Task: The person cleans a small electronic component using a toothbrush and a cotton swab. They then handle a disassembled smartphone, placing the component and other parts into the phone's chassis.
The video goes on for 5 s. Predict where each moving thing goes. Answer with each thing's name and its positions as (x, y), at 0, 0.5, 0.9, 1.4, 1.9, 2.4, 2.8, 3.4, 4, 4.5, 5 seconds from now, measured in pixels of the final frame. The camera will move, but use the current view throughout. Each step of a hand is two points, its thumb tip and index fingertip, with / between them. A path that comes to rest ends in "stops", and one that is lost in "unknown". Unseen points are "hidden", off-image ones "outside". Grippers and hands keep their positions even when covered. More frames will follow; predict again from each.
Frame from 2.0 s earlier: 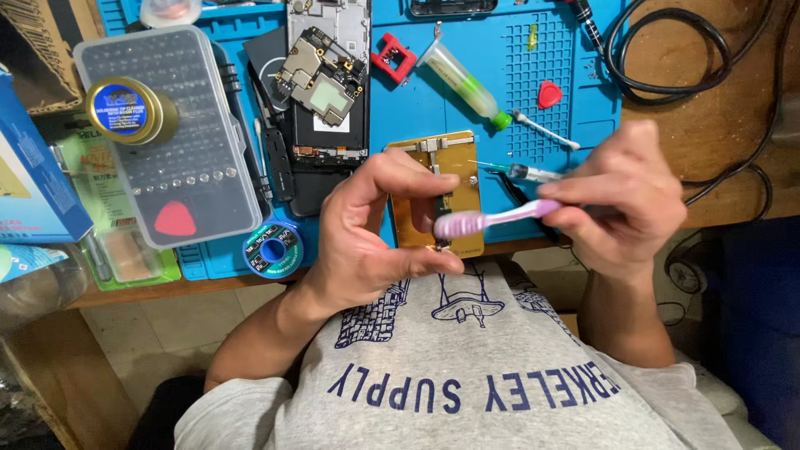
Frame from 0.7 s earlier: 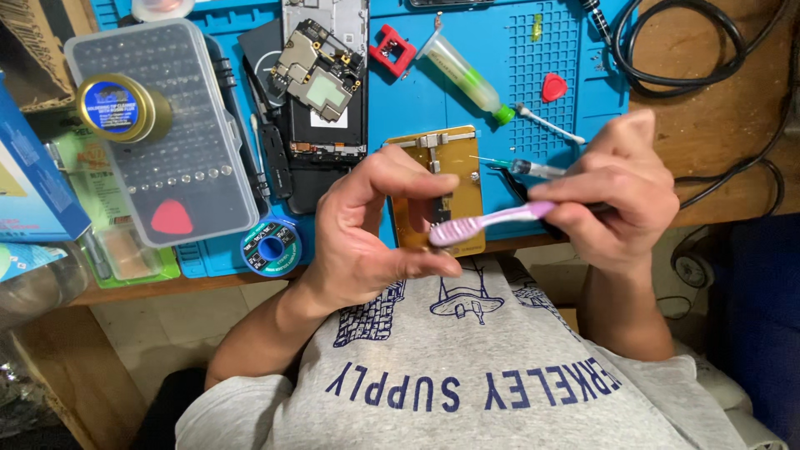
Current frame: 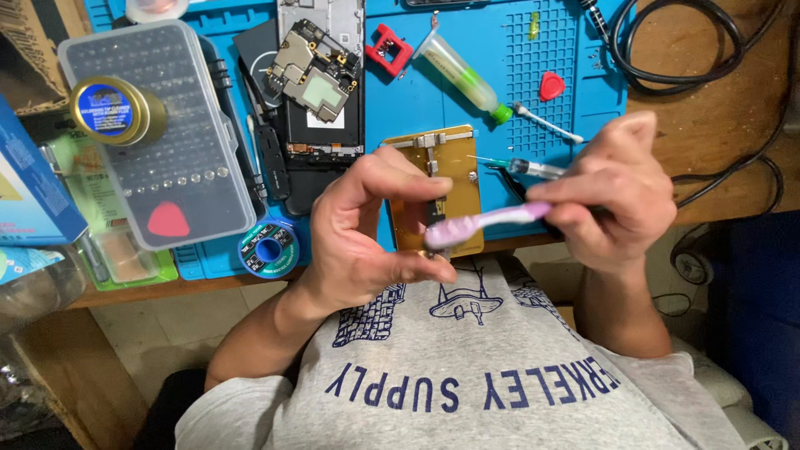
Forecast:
pink and white toothbrush: (532, 211) (528, 200) (535, 211) (575, 185) (524, 198) (509, 194) (517, 180) (553, 212) (553, 207) (558, 204) (551, 241)
small black circuit board: (434, 217) (427, 221) (434, 221) (434, 224) (444, 221) (454, 216) (461, 225) (457, 227) stops
left hand: (445, 283)/(435, 190) (439, 277)/(425, 184) (445, 283)/(438, 191) (443, 278)/(430, 189) (475, 239)/(425, 197) (479, 239)/(436, 187) (481, 269)/(463, 188) (477, 276)/(456, 191) (473, 268)/(455, 190) (469, 274)/(451, 195) (465, 261)/(453, 193)
right hand: (555, 220)/(534, 193) (543, 213)/(543, 188) (550, 224)/(544, 197) (606, 195)/(593, 167) (475, 248)/(478, 198) (466, 208)/(477, 212) (506, 193)/(477, 201) (564, 226)/(566, 196) (565, 218)/(573, 202) (569, 213)/(574, 191) (563, 252)/(560, 223)

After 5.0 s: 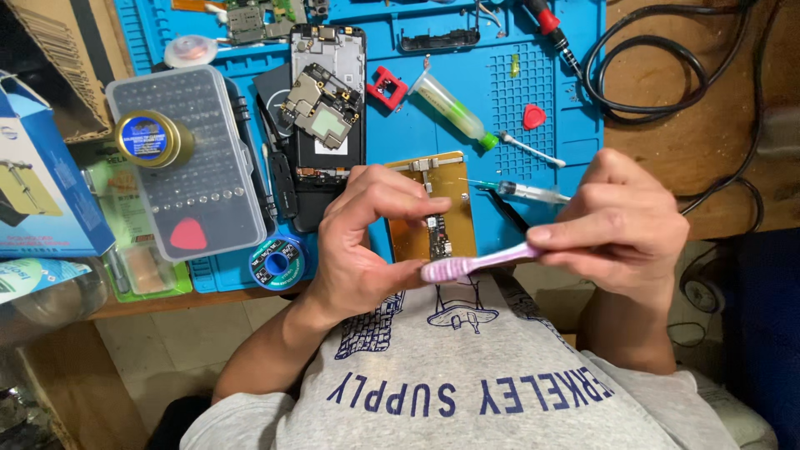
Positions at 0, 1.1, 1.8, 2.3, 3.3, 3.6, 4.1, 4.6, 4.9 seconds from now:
pink and white toothbrush: (528, 250) (535, 235) (533, 231) (529, 230) (531, 214) (529, 242) (578, 162) (580, 125) (565, 129)
right hand: (539, 260)/(535, 233) (548, 246)/(545, 222) (553, 232)/(540, 217) (543, 238)/(537, 216) (539, 223)/(556, 214) (544, 258)/(546, 236) (578, 172)/(601, 168) (560, 153)/(584, 144) (553, 139)/(575, 148)

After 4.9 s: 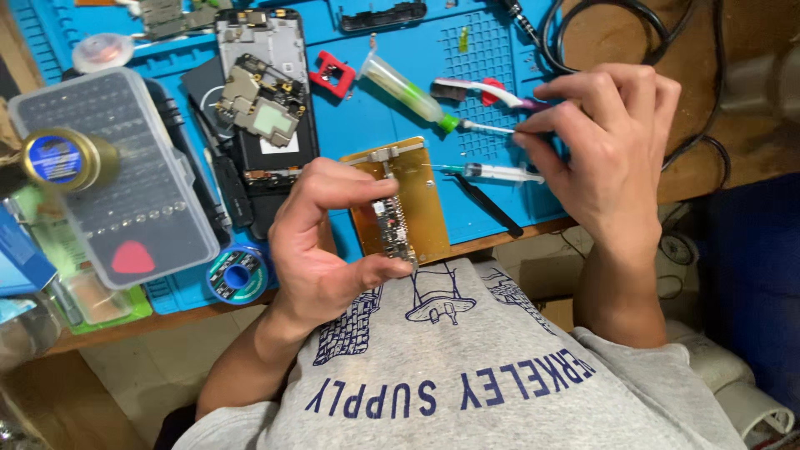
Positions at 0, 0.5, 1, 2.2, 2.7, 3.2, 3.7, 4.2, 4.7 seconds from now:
small black circuit board: (392, 229) (399, 238) (409, 243) (418, 237) stops
white cotton swab: (495, 129) (523, 183) hidden (431, 239) (428, 225) (428, 245) (436, 255) (433, 252) (426, 242)
left hand: (401, 272)/(382, 191) (412, 277)/(397, 201) (423, 282)/(406, 207) (430, 277)/(416, 203) stops
right hand: (512, 116)/(535, 125) (566, 176)/(568, 161) (570, 177)/(523, 179) (437, 247)/(438, 233) (438, 235)/(441, 215) (448, 251)/(436, 231) (447, 250)/(449, 241) (448, 255)/(445, 239) (436, 243)/(437, 224)

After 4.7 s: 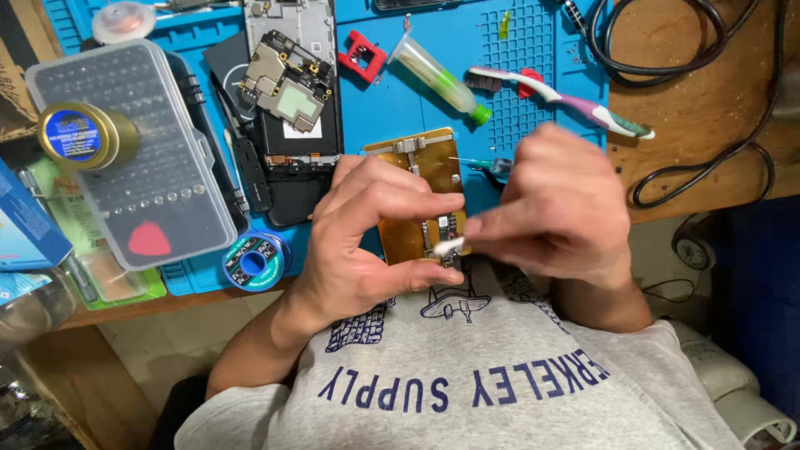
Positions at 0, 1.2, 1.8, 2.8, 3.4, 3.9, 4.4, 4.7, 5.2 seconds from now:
small black circuit board: (449, 238) (440, 241) (441, 252) (440, 243) (435, 237) (438, 242) (401, 235) (414, 240) (434, 255)
white cotton swab: (459, 243) (466, 265) (475, 270) (472, 248) (488, 233) (474, 252) (432, 240) (424, 247) (510, 221)
left hand: (460, 280)/(450, 202) (452, 283)/(440, 204) (455, 292)/(441, 210) (453, 281)/(439, 205) (446, 275)/(427, 204) (438, 292)/(444, 202) (382, 278)/(424, 185) (407, 288)/(438, 196) (439, 294)/(444, 208)
right hand: (470, 244)/(471, 223) (478, 263)/(496, 257) (479, 273)/(493, 260) (478, 244)/(469, 224) (469, 250)/(462, 241) (471, 255)/(458, 250) (443, 245)/(447, 225) (430, 243)/(440, 234) (521, 222)/(496, 209)

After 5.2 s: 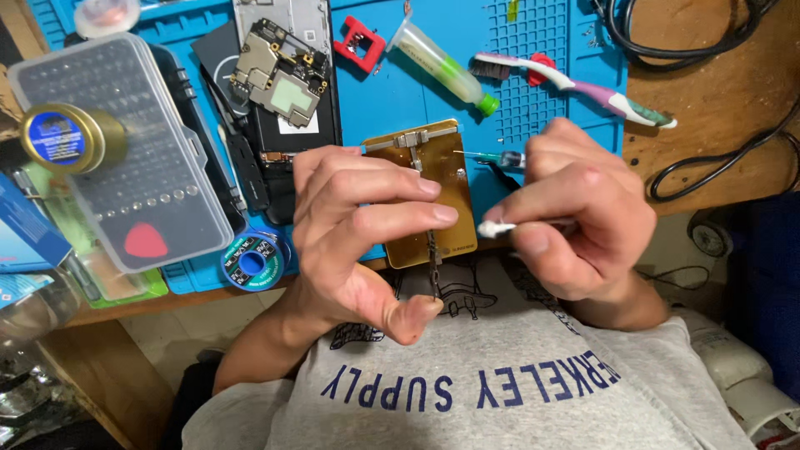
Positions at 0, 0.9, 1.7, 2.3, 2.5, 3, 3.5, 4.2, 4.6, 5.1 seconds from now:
small black circuit board: (432, 264) (445, 260) (452, 250) (453, 249) (452, 251) (452, 254) (452, 251) (448, 254) (449, 256) (454, 258)
white cotton swab: (515, 226) (481, 260) (471, 262) (477, 254) (472, 259) (473, 258) (470, 256) (587, 183) (598, 126) (604, 142)
left hand: (437, 308)/(445, 212) (456, 291)/(458, 212) (461, 286)/(461, 206) (463, 286)/(462, 205) (464, 287)/(461, 208) (461, 290)/(460, 212) (463, 289)/(461, 206) (461, 293)/(457, 207) stops
right hand: (527, 229)/(500, 212) (504, 267)/(496, 244) (491, 263)/(480, 251) (481, 248)/(487, 237) (480, 256)/(489, 251) (483, 248)/(492, 253) (482, 256)/(482, 241) (573, 204)/(556, 183) (600, 148)/(569, 151) (622, 136)/(579, 153)

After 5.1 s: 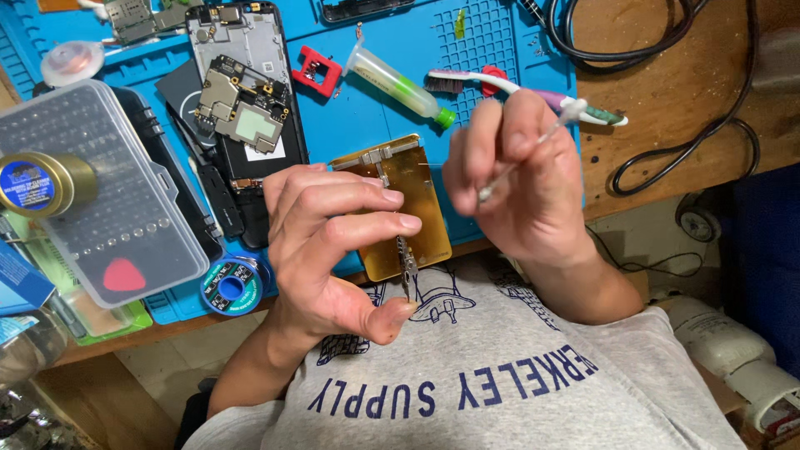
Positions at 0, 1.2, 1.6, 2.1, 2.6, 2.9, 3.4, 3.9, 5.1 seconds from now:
small black circuit board: (409, 269) (390, 285) (390, 284) (396, 274) (399, 269) (402, 268) (404, 268) (403, 268) (409, 261)
white cotton swab: (531, 150) (508, 197) (553, 216) (482, 289) (476, 272) (486, 263) (480, 267) (478, 265) (472, 251)
left hand: (408, 304)/(408, 222) (387, 331)/(398, 236) (391, 331)/(402, 234) (404, 316)/(406, 225) (409, 307)/(404, 222) (412, 304)/(407, 221) (415, 303)/(412, 220) (413, 303)/(410, 220) (420, 295)/(414, 213)
right hand: (543, 145)/(514, 161) (475, 222)/(468, 203) (488, 226)/(457, 232) (447, 293)/(444, 283) (434, 287)/(440, 262) (449, 280)/(451, 259) (440, 284)/(444, 261) (439, 281)/(443, 262) (435, 263)/(440, 249)

